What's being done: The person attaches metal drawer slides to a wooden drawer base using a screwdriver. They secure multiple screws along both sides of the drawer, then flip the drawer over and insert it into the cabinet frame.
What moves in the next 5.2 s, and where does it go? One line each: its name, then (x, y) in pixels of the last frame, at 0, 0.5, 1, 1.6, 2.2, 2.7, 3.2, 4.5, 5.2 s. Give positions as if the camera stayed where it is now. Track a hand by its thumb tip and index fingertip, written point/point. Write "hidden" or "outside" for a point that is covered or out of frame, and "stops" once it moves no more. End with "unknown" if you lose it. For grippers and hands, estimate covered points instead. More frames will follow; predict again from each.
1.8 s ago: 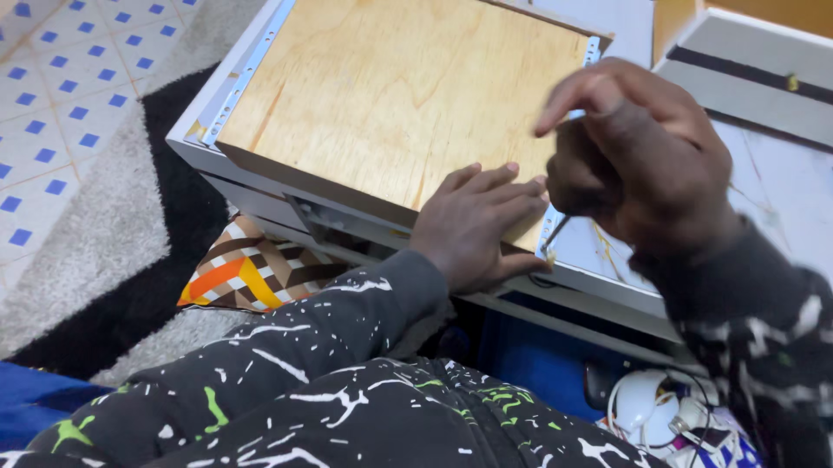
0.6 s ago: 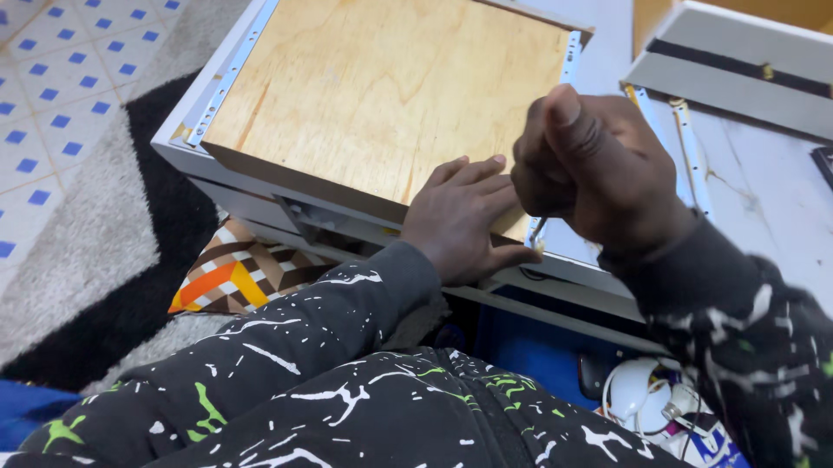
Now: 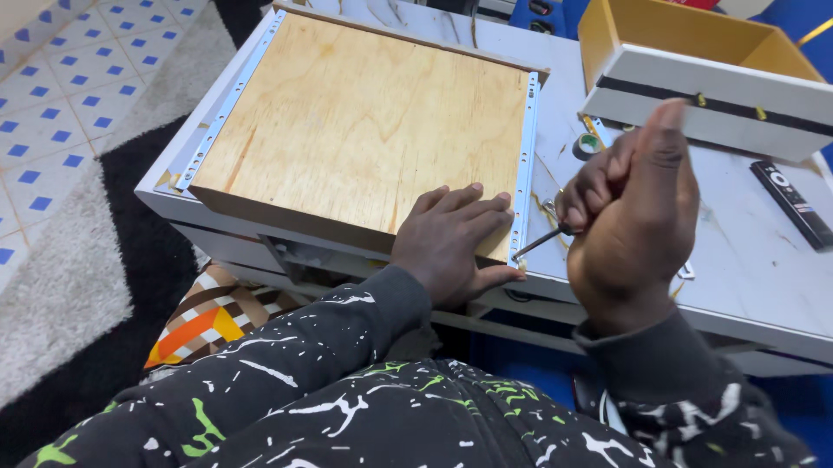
red-handled screwdriver: (568, 227) (531, 217) (564, 220) (620, 309) (566, 286) (614, 243) (598, 212) (557, 205) (555, 226)
left hand: (519, 278)/(504, 217) (520, 276)/(508, 219) (521, 279)/(508, 220) (521, 292)/(514, 211) (506, 278)/(510, 210) (529, 294)/(513, 203) (529, 282)/(513, 207) stops
right hand: (678, 126)/(620, 174) (547, 111)/(501, 122) (644, 129)/(633, 133) (552, 235)/(553, 235) (516, 277)/(522, 271) (660, 168)/(646, 178) (714, 120)/(663, 182) (627, 134)/(592, 128) (645, 107)/(620, 114)

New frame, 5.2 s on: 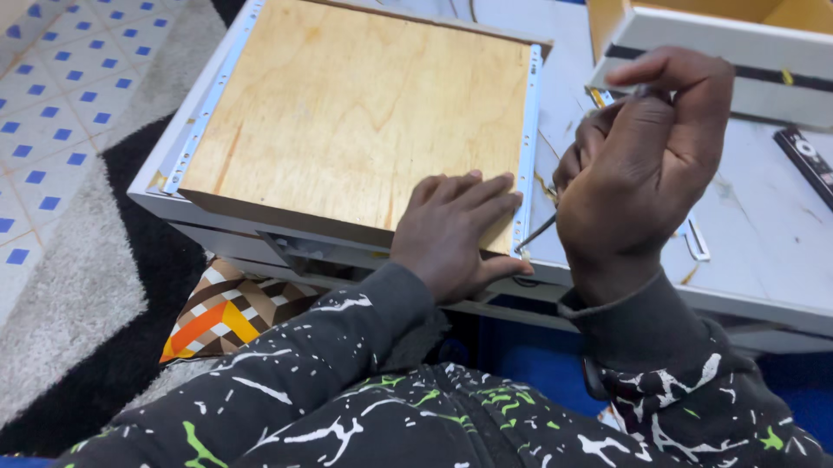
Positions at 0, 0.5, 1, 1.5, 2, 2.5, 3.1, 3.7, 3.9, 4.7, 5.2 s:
red-handled screwdriver: (557, 217) (562, 189) (568, 190) (586, 197) (588, 198) (591, 200) (585, 208) (579, 216) (578, 218) (541, 201) (571, 210)
left hand: (532, 269)/(517, 192) (556, 213)/(569, 208) (593, 245)/(598, 196) (597, 238)/(589, 221) (614, 233)/(604, 190) (606, 243)/(597, 226) (617, 219)/(613, 210) (575, 255)/(564, 239) (608, 270)/(625, 210) (522, 273)/(508, 199) (525, 279)/(509, 200)
right hand: (656, 82)/(628, 91) (579, 113)/(540, 61) (648, 62)/(624, 47) (604, 106)/(574, 67) (668, 20)/(636, 62) (612, 114)/(574, 110) (676, 33)/(631, 93) (599, 119)/(583, 156) (670, 49)/(643, 114) (588, 88)/(538, 51) (632, 116)/(663, 38)

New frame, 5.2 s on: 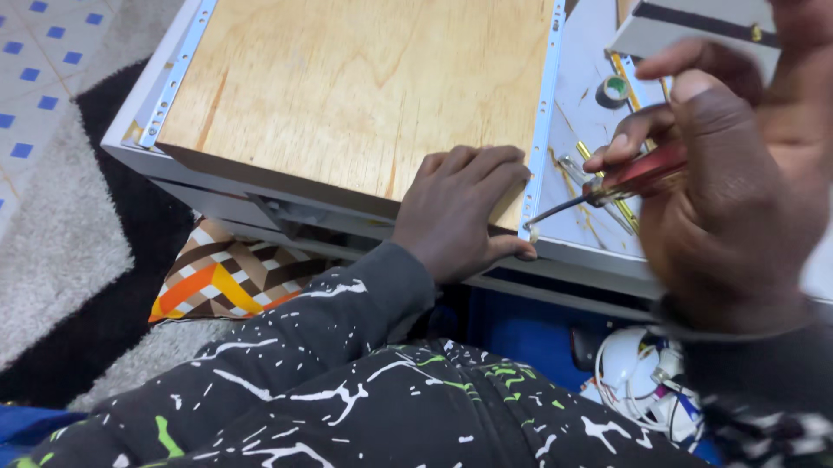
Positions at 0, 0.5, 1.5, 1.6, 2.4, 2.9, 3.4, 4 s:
red-handled screwdriver: (604, 191) (592, 224) (577, 192) (576, 196) (598, 189) (611, 185) (616, 216) hidden
left hand: (535, 259)/(525, 173) (533, 254)/(522, 174) (537, 254)/(540, 193) (535, 259)/(536, 202) (525, 256)/(511, 225) (531, 256)/(537, 201) (528, 254)/(522, 227) (525, 239)/(513, 211)
right hand: (695, 86)/outside (573, 166)/(508, 179) (713, 63)/(629, 148) (675, 84)/(624, 133) (549, 135)/(529, 207) (788, 35)/(690, 102) (637, 145)/(595, 82) (505, 91)/(458, 108)

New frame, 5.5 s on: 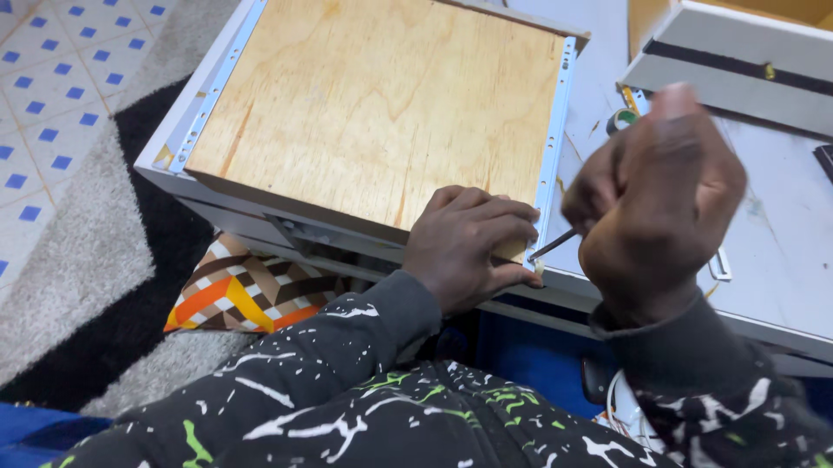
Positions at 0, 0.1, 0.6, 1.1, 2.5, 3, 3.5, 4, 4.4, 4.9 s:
red-handled screwdriver: (575, 231) (589, 226) (596, 239) (552, 239) (585, 246) (598, 243) (569, 220) (594, 237) (596, 236) (581, 238)
left hand: (541, 287)/(528, 241) (540, 286)/(528, 241) (533, 287)/(523, 244) (535, 285)/(524, 246) (538, 291)/(524, 251) (531, 288)/(522, 264) (538, 289)/(525, 257) (536, 291)/(518, 265) (538, 295)/(530, 215) (540, 289)/(530, 226)
right hand: (694, 105)/(641, 184) (735, 122)/(655, 189) (639, 177)/(605, 142) (671, 120)/(633, 209) (726, 124)/(639, 210) (615, 162)/(573, 130) (625, 97)/(588, 101) (730, 124)/(685, 114) (655, 140)/(604, 116) (703, 135)/(650, 160)

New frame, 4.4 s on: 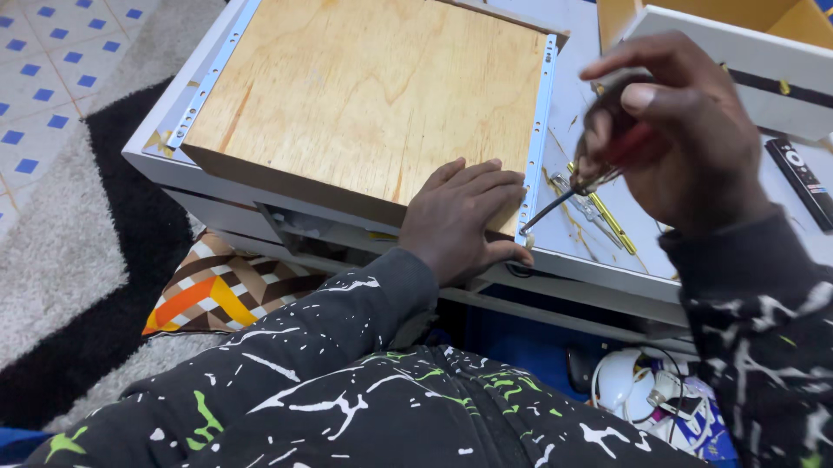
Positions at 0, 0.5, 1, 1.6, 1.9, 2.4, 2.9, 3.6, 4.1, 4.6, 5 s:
red-handled screwdriver: (586, 183) (572, 189) (588, 194) (555, 186) (560, 185) (600, 186) (640, 292) (576, 342) (619, 196) (599, 192) (594, 187)
left hand: (529, 261)/(520, 187) (531, 255)/(520, 197) (526, 265)/(522, 193) (527, 248)/(518, 193) (531, 255)/(519, 191) (522, 265)/(514, 194) (515, 252)/(515, 199) (503, 247)/(517, 200) (533, 259)/(522, 192) stops
right hand: (635, 89)/(590, 73) (674, 87)/(630, 113) (652, 93)/(623, 58) (566, 113)/(533, 128) (593, 89)/(590, 127) (719, 69)/(652, 74) (605, 215)/(593, 200) (526, 248)/(534, 240) (772, 81)/(699, 116) (736, 75)/(675, 111) (698, 68)/(651, 102)

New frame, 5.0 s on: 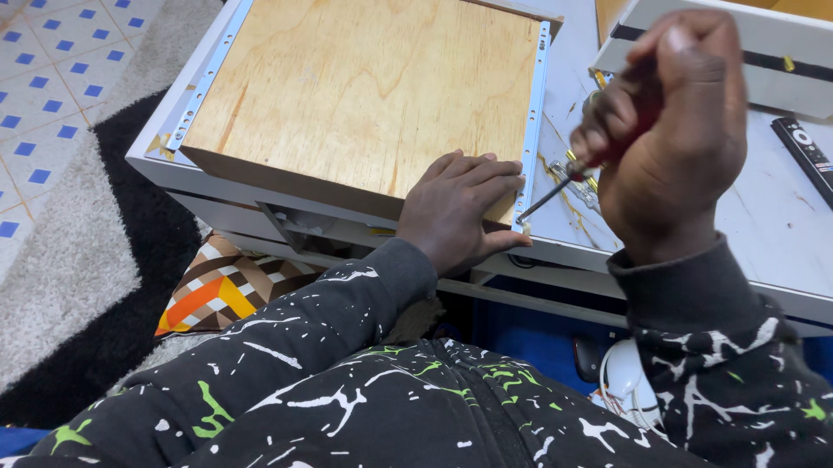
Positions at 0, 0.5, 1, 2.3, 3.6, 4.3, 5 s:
red-handled screwdriver: (581, 169) (555, 166) (570, 156) (563, 175) (531, 182) (576, 177) (579, 178)
left hand: (528, 245)/(517, 180) (520, 242)/(502, 195) (529, 239)/(522, 177) (520, 240)/(516, 176) (523, 242)/(510, 196) (530, 247)/(525, 195) (531, 247)/(523, 194)
right hand: (677, 44)/(634, 81) (552, 87)/(501, 64) (645, 34)/(620, 60) (705, 71)/(674, 86) (548, 119)/(531, 139) (604, 111)/(562, 67) (680, 66)/(659, 79)

